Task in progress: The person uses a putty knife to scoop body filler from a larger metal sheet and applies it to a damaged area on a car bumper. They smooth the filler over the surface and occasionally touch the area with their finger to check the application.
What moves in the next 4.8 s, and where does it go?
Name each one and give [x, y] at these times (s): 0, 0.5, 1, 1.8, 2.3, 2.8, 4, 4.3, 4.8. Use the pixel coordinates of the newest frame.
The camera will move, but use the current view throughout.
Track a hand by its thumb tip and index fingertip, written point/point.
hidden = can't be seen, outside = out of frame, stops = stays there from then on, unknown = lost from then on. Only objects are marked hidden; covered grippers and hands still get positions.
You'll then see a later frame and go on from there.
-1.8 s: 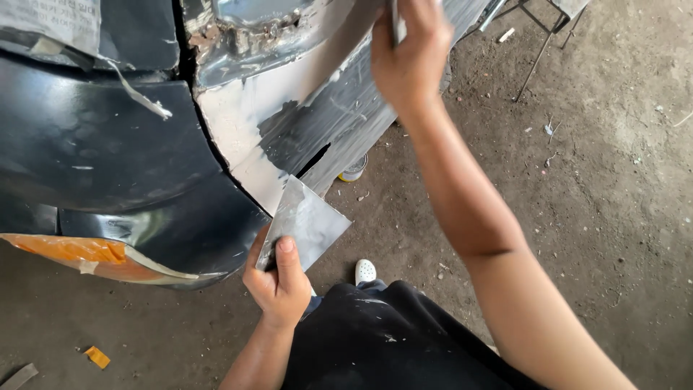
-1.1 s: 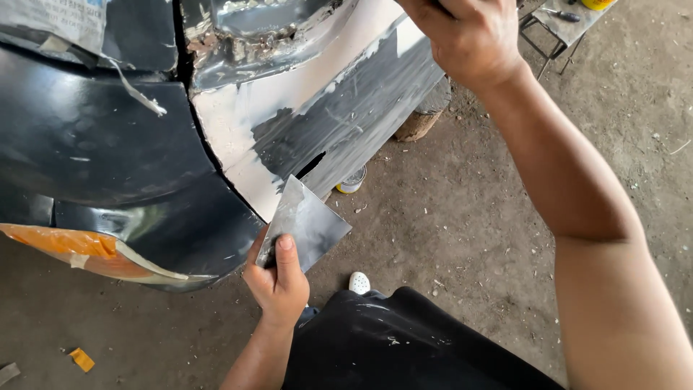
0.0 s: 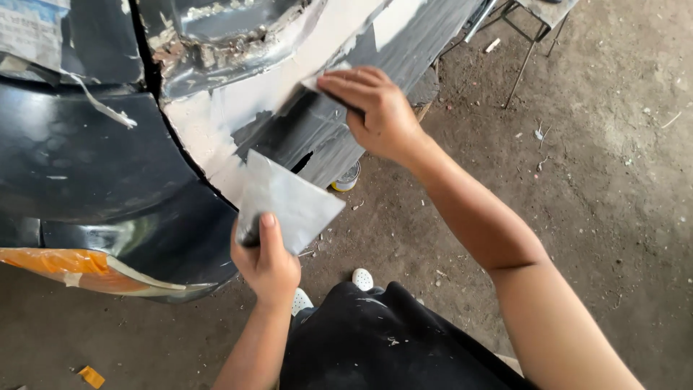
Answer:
triangular metal sheet: [285, 203] [283, 190] [212, 228] [309, 215] [368, 235] [350, 224] [309, 283] [313, 283] [316, 283]
flat metal putty knife: [328, 90] [358, 169] [343, 168] [359, 226] [379, 168] [350, 166] [315, 233] [319, 234] [322, 232]
left hand: [270, 216]/[271, 207] [269, 206]/[273, 199] [207, 253]/[205, 233] [288, 219]/[290, 215] [344, 223]/[351, 202] [329, 211]/[337, 198] [289, 274]/[300, 262] [293, 273]/[302, 261] [296, 272]/[303, 261]
right hand: [356, 105]/[323, 77] [375, 203]/[341, 177] [344, 202]/[329, 160] [395, 245]/[373, 204] [430, 186]/[407, 147] [406, 234]/[378, 234] [296, 77]/[294, 80] [268, 104]/[254, 64] [263, 111]/[266, 49]

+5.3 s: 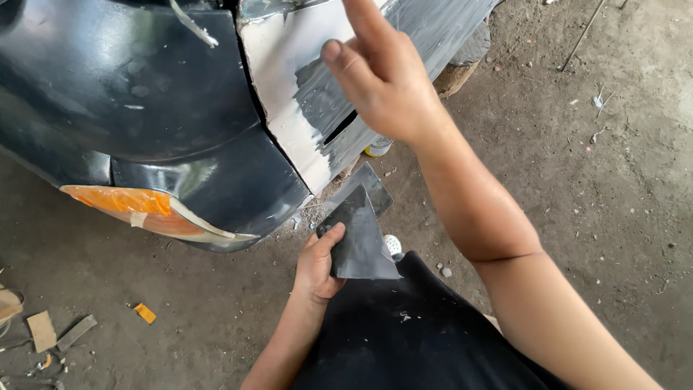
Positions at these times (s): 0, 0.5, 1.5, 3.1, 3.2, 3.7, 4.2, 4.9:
triangular metal sheet: [360, 238] [362, 237] [364, 240] [362, 237] [362, 236] [366, 237] [366, 238] [404, 184]
flat metal putty knife: [366, 188] [368, 189] [371, 190] [368, 188] [368, 187] [372, 189] [371, 190] [415, 124]
left hand: [340, 227]/[346, 218] [342, 227]/[347, 217] [345, 228]/[351, 220] [343, 226]/[350, 217] [345, 225]/[350, 219] [348, 227]/[351, 216] [348, 228]/[351, 218] [377, 169]/[383, 153]
right hand: [325, 53]/outside [365, 0]/[369, 15] [310, 60]/outside [366, 3]/[398, 1] [370, 9]/[386, 3] [326, 37]/outside [335, 29]/outside [501, 214]/[426, 162]

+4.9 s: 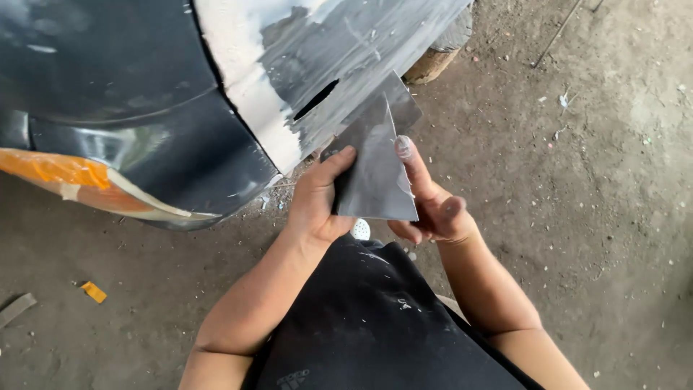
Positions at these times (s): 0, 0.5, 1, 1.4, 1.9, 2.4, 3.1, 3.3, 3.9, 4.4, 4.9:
triangular metal sheet: [375, 168] [384, 158] [413, 173] [406, 164] [407, 172] [425, 178] [414, 171] [415, 171] [418, 158] [420, 126] [404, 119]
flat metal putty knife: [391, 104] [400, 107] [430, 120] [415, 112] [420, 125] [448, 124] [430, 114] [430, 115] [495, 148] [403, 184] [413, 187]
left hand: [347, 150]/[355, 133] [363, 144]/[374, 140] [392, 157]/[405, 153] [386, 148]/[397, 141] [390, 156]/[401, 155] [406, 158]/[419, 156] [398, 156]/[410, 149] [397, 157]/[408, 151] [411, 153]/[416, 150] [405, 137]/[403, 115] [377, 112]/[382, 111]
right hand: [470, 205]/[399, 146] [424, 245]/[423, 173] [445, 238]/[448, 144] [410, 253]/[446, 161] [420, 256]/[448, 183] [545, 213]/[461, 167] [499, 232]/[453, 193] [486, 233]/[450, 203] [487, 167]/[504, 135] [407, 215]/[391, 194] [412, 199]/[409, 180]

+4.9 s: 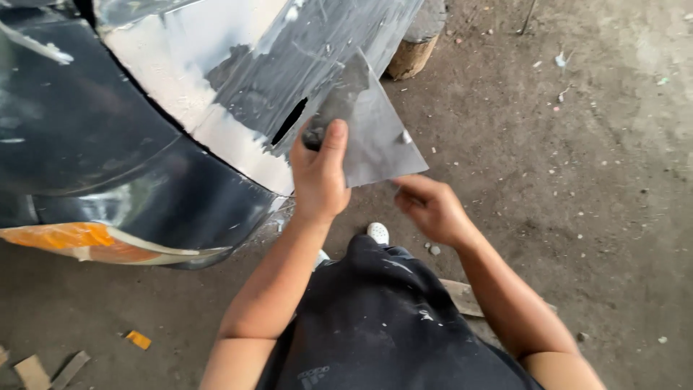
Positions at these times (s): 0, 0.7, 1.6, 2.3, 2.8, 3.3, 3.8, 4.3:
triangular metal sheet: [366, 128] [380, 158] [354, 196] [344, 215] [348, 219] [348, 221] [354, 223] [339, 205]
flat metal putty knife: [398, 188] [383, 100] [354, 151] [343, 173] [351, 174] [353, 178] [358, 180] [364, 166]
left hand: [337, 126]/[344, 124] [357, 143]/[368, 139] [338, 182]/[345, 173] [331, 202]/[332, 210] [336, 204]/[337, 213] [335, 207]/[340, 210] [341, 208]/[347, 207] [322, 184]/[334, 178]
right hand: [400, 200]/[393, 182] [437, 175]/[414, 162] [399, 133]/[385, 103] outside outside [263, 6]/outside [271, 7]/outside [398, 203]/[376, 131]

